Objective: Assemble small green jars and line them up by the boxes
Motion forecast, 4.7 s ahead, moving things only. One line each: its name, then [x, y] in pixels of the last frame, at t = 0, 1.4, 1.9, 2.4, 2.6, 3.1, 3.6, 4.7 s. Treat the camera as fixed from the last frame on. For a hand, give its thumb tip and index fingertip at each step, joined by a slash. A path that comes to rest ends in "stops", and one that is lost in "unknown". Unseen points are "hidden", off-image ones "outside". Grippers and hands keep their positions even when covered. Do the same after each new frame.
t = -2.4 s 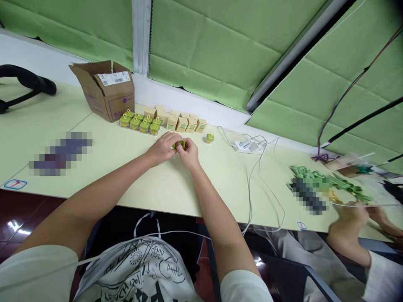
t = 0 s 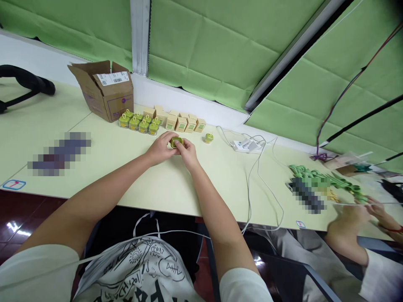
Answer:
small green jar: [176, 142] [168, 135] [170, 138] [170, 138] [170, 139] [170, 141] stops
left hand: [176, 148]/[179, 138] [170, 142]/[169, 131] [170, 144]/[172, 132] [170, 144]/[174, 130] [170, 144]/[175, 132] [169, 146]/[176, 134] [169, 150]/[177, 134] [170, 146]/[176, 135]
right hand: [175, 141]/[175, 142] [180, 137]/[180, 139] [179, 138]/[180, 137] [180, 137]/[181, 138] [180, 137]/[180, 138] [180, 136]/[182, 137] [175, 139]/[176, 137] [173, 141]/[174, 137]

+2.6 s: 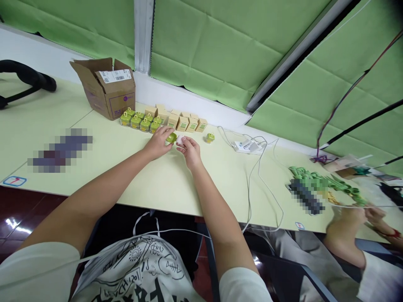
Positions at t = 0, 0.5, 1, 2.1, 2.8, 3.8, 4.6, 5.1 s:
small green jar: [171, 138] [171, 140] [172, 143] stops
small white insert: [181, 140] [182, 139] [178, 139] [176, 140] [175, 142] stops
left hand: [171, 143]/[176, 131] [171, 146]/[178, 133] [171, 149]/[178, 133] [171, 146]/[178, 135] [172, 147]/[178, 136] [173, 148]/[178, 142] [172, 148]/[178, 136] [178, 146]/[179, 138]
right hand: [181, 136]/[182, 138] [181, 136]/[183, 136] [177, 138]/[178, 137] [175, 140]/[176, 136] [173, 141]/[174, 138] [172, 143]/[172, 141] [170, 143]/[170, 140] [178, 137]/[177, 137]

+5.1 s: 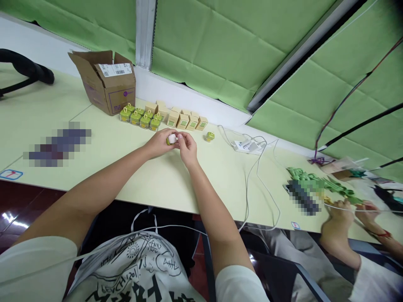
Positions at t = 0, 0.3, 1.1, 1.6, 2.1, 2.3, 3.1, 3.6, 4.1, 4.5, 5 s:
left hand: [178, 144]/[179, 135] [176, 143]/[179, 133] [179, 146]/[181, 131] [178, 146]/[182, 129] [177, 145]/[182, 132] [177, 146]/[183, 134] [173, 146]/[182, 140] [178, 139]/[176, 140] [176, 132]/[175, 137] [178, 138]/[180, 131] [183, 144]/[187, 135]
right hand: [178, 134]/[177, 135] [172, 139]/[175, 135] [178, 136]/[178, 135] [176, 138]/[178, 133] [175, 138]/[176, 134] [171, 141]/[176, 136] [171, 141]/[173, 139] [172, 135]/[168, 141] [172, 138]/[170, 140] [168, 142]/[170, 140] [173, 140]/[176, 139]

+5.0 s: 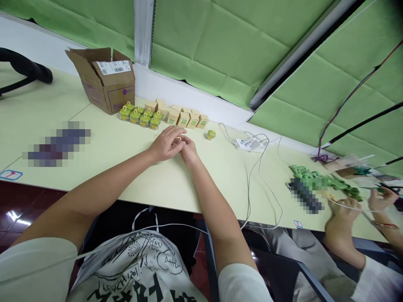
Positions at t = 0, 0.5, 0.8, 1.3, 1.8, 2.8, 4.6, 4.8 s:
small green jar: [177, 138] [182, 137] [183, 137] [182, 137] [177, 138] [172, 140] [148, 132] [148, 129]
left hand: [183, 142]/[188, 134] [168, 144]/[170, 133] [172, 146]/[173, 132] [173, 146]/[176, 133] [174, 146]/[176, 136] [176, 146]/[177, 136] unknown
right hand: [173, 138]/[177, 137] [184, 135]/[185, 137] [184, 134]/[185, 137] [184, 135]/[184, 136] [178, 135]/[182, 136] [173, 137]/[179, 138] [147, 137]/[148, 130] [149, 134]/[148, 126]

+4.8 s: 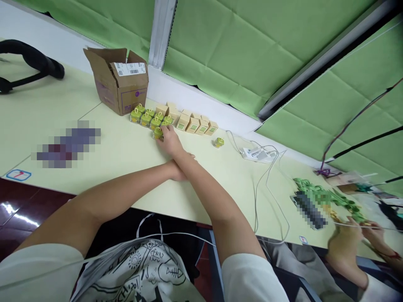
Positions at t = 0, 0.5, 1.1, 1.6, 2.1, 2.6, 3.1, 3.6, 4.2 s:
small green jar: [219, 143] [219, 143] [213, 143] [208, 144] [188, 143] [186, 143] [186, 144] [189, 143] [197, 145]
left hand: [193, 176]/[195, 170] [191, 178]/[196, 165] [194, 172]/[194, 163] [190, 161]/[192, 151] [190, 149]/[191, 136] [194, 150]/[192, 135] [189, 148]/[191, 134] [189, 149]/[190, 137] [183, 150]/[183, 139]
right hand: [158, 138]/[158, 129] [156, 136]/[161, 125] [215, 137]/[226, 132] [202, 146]/[211, 142] [181, 146]/[189, 141] [182, 148]/[190, 141] [189, 145]/[190, 145] [197, 140]/[197, 142] [199, 144]/[199, 144]

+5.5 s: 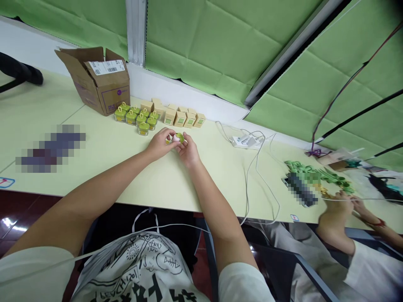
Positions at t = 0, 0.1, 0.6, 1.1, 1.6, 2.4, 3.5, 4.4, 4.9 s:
left hand: [178, 143]/[176, 136] [177, 143]/[176, 137] [174, 143]/[177, 138] [175, 142]/[176, 138] [177, 142]/[178, 136] [176, 141]/[181, 134] [177, 141]/[179, 135] [175, 135]/[177, 133] [177, 146]/[178, 146]
right hand: [182, 132]/[182, 135] [180, 132]/[181, 135] [176, 134]/[176, 135] [176, 134]/[176, 135] [178, 133]/[176, 136] [177, 133]/[173, 135] [178, 132]/[175, 135] [187, 131]/[183, 135] [188, 129]/[185, 135]

